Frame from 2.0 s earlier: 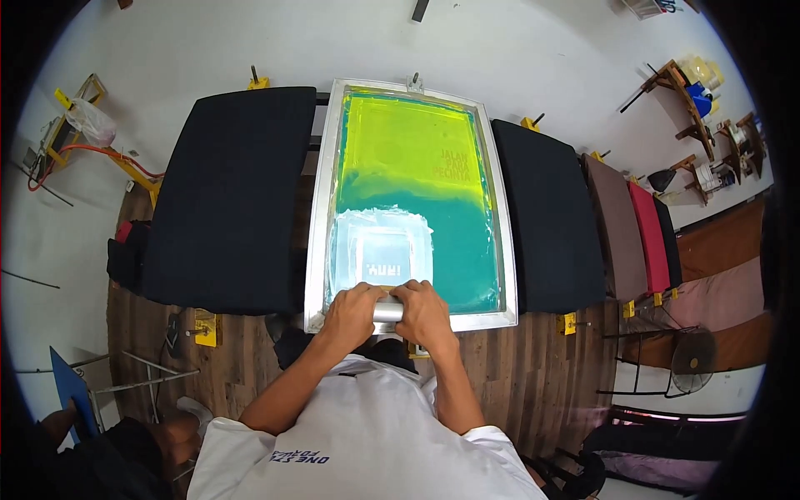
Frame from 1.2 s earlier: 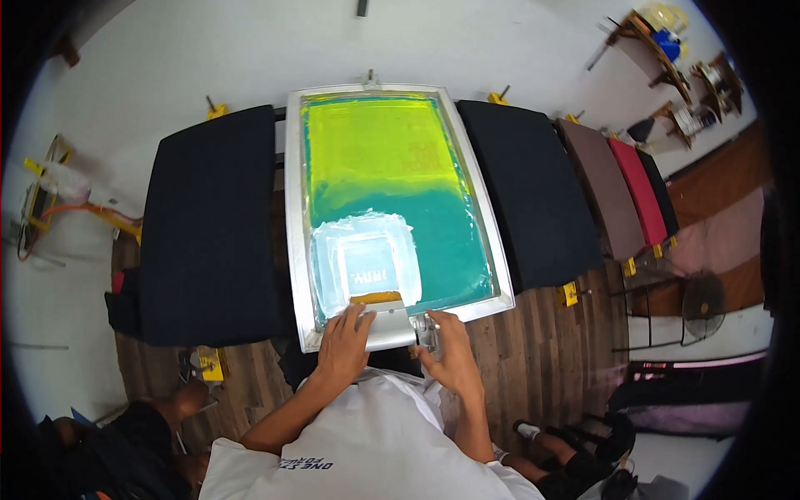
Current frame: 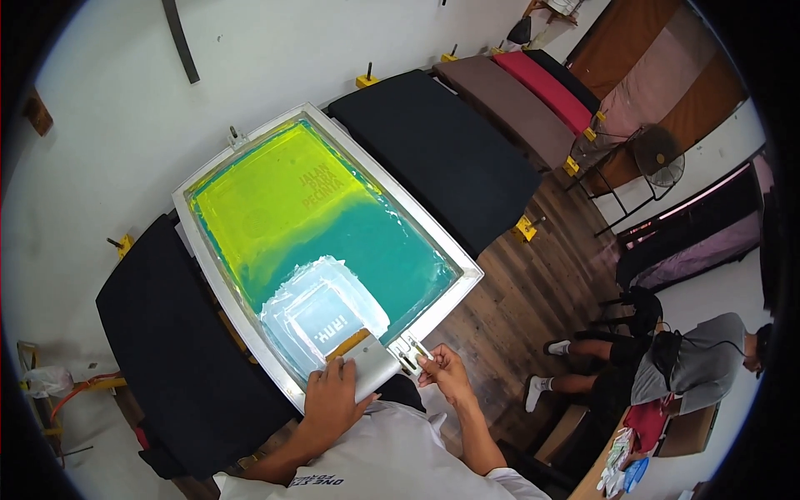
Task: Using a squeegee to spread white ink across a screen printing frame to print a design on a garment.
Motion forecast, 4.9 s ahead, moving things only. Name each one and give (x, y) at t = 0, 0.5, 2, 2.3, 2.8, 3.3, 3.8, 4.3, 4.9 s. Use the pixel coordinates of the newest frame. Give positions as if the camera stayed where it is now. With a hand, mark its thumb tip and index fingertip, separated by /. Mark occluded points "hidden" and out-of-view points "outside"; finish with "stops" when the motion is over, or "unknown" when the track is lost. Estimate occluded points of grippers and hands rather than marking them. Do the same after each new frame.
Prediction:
squeegee with aluminium handle and amber blade: (362, 360) (365, 363) (364, 370) (365, 369) (367, 366) (365, 360) (362, 370) (347, 375) (349, 377)
left hand: (373, 399)/(349, 364) (374, 402)/(353, 366) (270, 371)/(262, 366) (270, 377)/(279, 371) (268, 373)/(278, 367) (266, 370)/(278, 366) (259, 376)/(273, 369) (245, 374)/(259, 379) (249, 372)/(256, 374)
right hand: (418, 357)/(425, 360) (417, 358)/(425, 361) (417, 361)/(429, 365) (418, 362)/(429, 364) (470, 269)/(475, 267) (450, 227)/(450, 247) (462, 234)/(456, 250) (451, 240)/(450, 264) (449, 245)/(451, 270)

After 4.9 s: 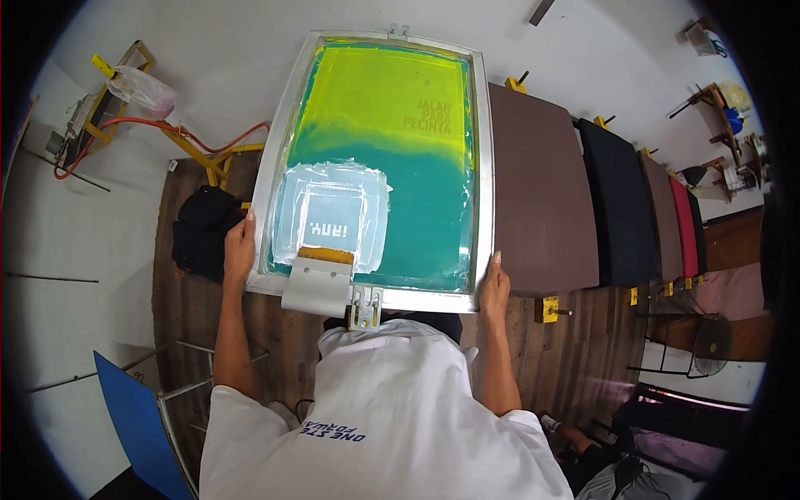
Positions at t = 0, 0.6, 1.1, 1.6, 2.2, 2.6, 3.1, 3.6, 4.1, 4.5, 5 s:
squeegee with aluminium handle and amber blade: (319, 281) (321, 284) (325, 285) (331, 288) (333, 289) (331, 292) (341, 287) (344, 286) (341, 263) (318, 233) (346, 222)
left hand: (250, 212)/(257, 221) (254, 218)/(261, 228) (258, 224)/(265, 235) (260, 230)/(266, 237) (256, 232)/(262, 243) (251, 238)/(258, 256) (268, 246)/(259, 233) (324, 323)/(342, 281) (321, 269)/(335, 256) (303, 239)/(324, 217) (329, 233)/(348, 212)
right hand: (496, 253)/(479, 277) (493, 251)/(479, 269) (493, 247)/(485, 271) (492, 244)/(483, 267) (491, 246)/(481, 263) (486, 250)/(477, 265) (473, 258)/(481, 242) (359, 307)/(352, 279) (357, 270)/(352, 260) (341, 245)/(332, 225) (366, 232)/(360, 223)

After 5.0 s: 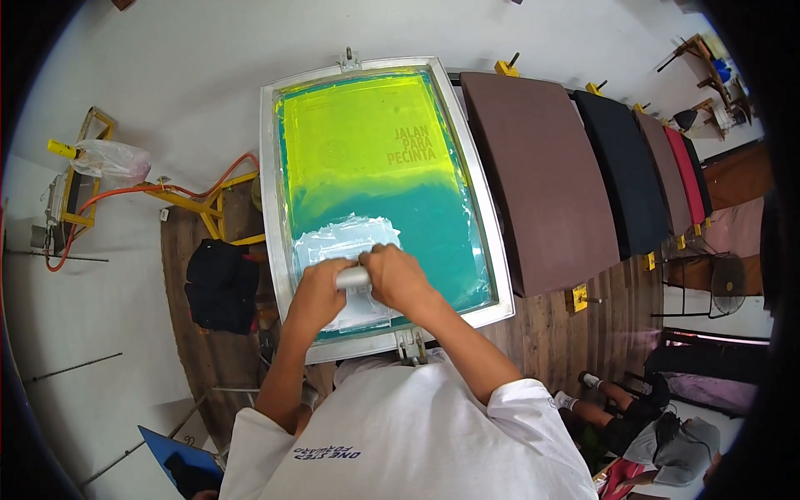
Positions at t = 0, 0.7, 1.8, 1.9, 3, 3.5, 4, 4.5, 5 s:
squeegee with aluminium handle and amber blade: (352, 276) (370, 261) (359, 327) (359, 336) (336, 286) (353, 271) (365, 325) (365, 333) (359, 308)
left hand: (338, 291)/(352, 267) (349, 271)/(366, 251) (339, 342)/(350, 312) (339, 347)/(351, 319) (318, 303)/(328, 274) (335, 290)/(347, 262) (344, 339)/(354, 310) (347, 355)/(353, 321) (340, 336)/(348, 300)
right hand: (374, 281)/(366, 273) (391, 272)/(379, 254) (380, 333)/(363, 314) (381, 339)/(364, 320) (356, 294)/(343, 272) (377, 280)/(366, 266) (388, 330)/(369, 310) (386, 340)/(367, 321) (381, 323)/(364, 300)

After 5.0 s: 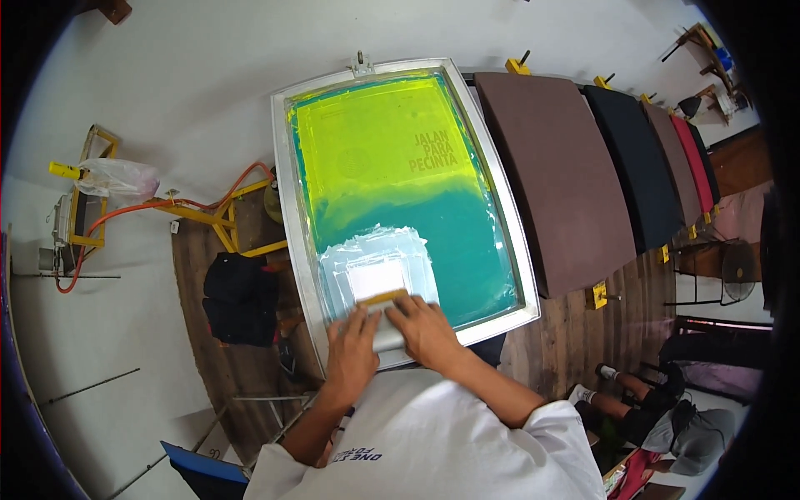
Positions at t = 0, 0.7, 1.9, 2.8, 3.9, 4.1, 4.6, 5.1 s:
squeegee with aluminium handle and amber blade: (386, 321) (389, 339) (381, 298) (383, 306) (387, 333) (385, 319) (383, 319) (390, 333)
left hand: (367, 350)/(375, 314) (371, 365)/(379, 329) (362, 324)/(372, 291) (366, 335)/(373, 300) (370, 360)/(380, 327) (368, 350)/(377, 317) (368, 351)/(376, 317) (372, 360)/(381, 326)
right hand: (408, 335)/(391, 313) (408, 345)/(395, 329) (408, 307)/(390, 291) (410, 321)/(388, 299) (412, 342)/(389, 320) (413, 338)/(388, 313) (406, 334)/(388, 315) (409, 343)/(390, 326)

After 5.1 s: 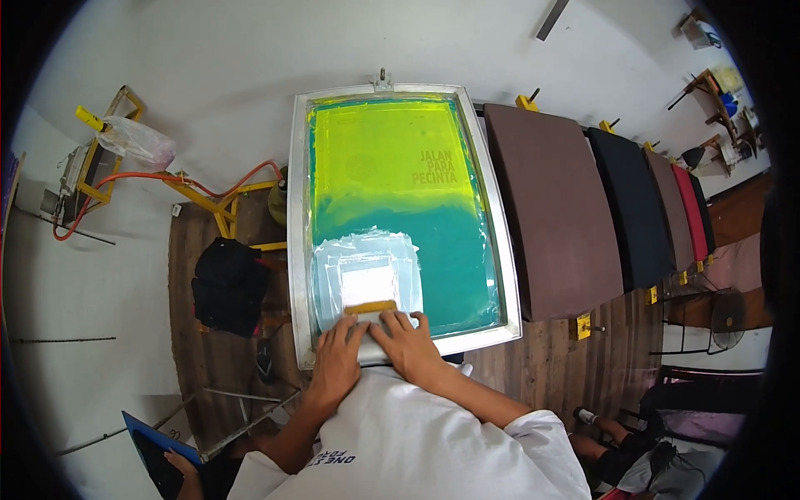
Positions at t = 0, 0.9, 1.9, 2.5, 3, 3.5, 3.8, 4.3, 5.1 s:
squeegee with aluminium handle and amber blade: (371, 331) (365, 268) (370, 335) (359, 277) (369, 333) (360, 306) (354, 308) (357, 297) (357, 337)
left hand: (350, 356)/(364, 323) (346, 281)/(361, 260) (345, 357)/(360, 323) (338, 286)/(355, 264) (346, 350)/(363, 322) (333, 328)/(355, 297) (331, 332)/(348, 301) (330, 317)/(351, 288) (333, 353)/(348, 323)
right hand: (389, 344)/(373, 324) (391, 279)/(376, 263) (389, 345)/(376, 325) (383, 287)/(374, 270) (392, 345)/(383, 325) (371, 316)/(369, 299) (376, 319)/(360, 297) (378, 302)/(364, 288) (383, 335)/(364, 322)

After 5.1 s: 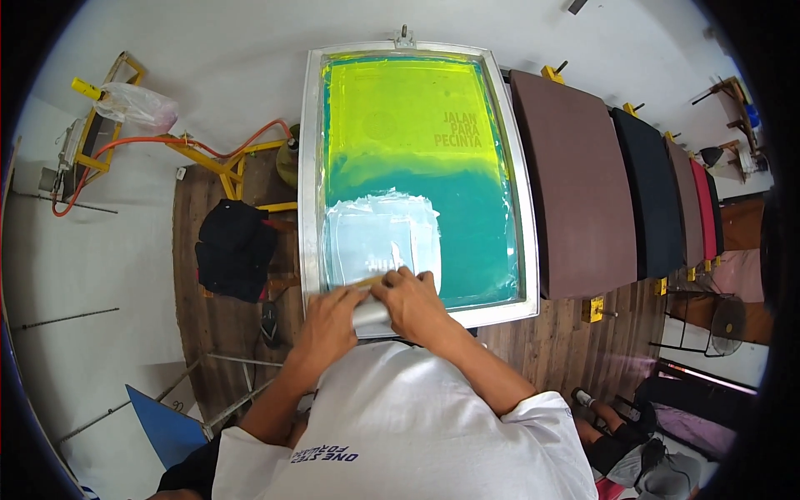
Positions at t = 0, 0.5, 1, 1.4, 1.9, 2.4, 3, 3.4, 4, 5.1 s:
squeegee with aluminium handle and amber blade: (371, 307) (398, 232) (398, 297) (390, 286) (389, 237) (393, 290) (381, 251) (383, 294) (382, 261) (382, 275)
left hand: (345, 324)/(363, 293) (373, 244)/(391, 225) (368, 306)/(389, 286) (364, 304)/(381, 274) (364, 250)/(378, 232) (363, 297)/(381, 276) (353, 257)/(374, 234) (358, 307)/(378, 281) (356, 273)/(376, 246) (357, 299)/(374, 269)
right hand: (398, 306)/(379, 291) (425, 244)/(408, 228) (422, 304)/(406, 287) (413, 298)/(395, 276) (412, 249)/(396, 231) (416, 294)/(400, 275) (404, 259)/(392, 237) (406, 309)/(394, 281) (408, 268)/(394, 250) (406, 292)/(390, 269)

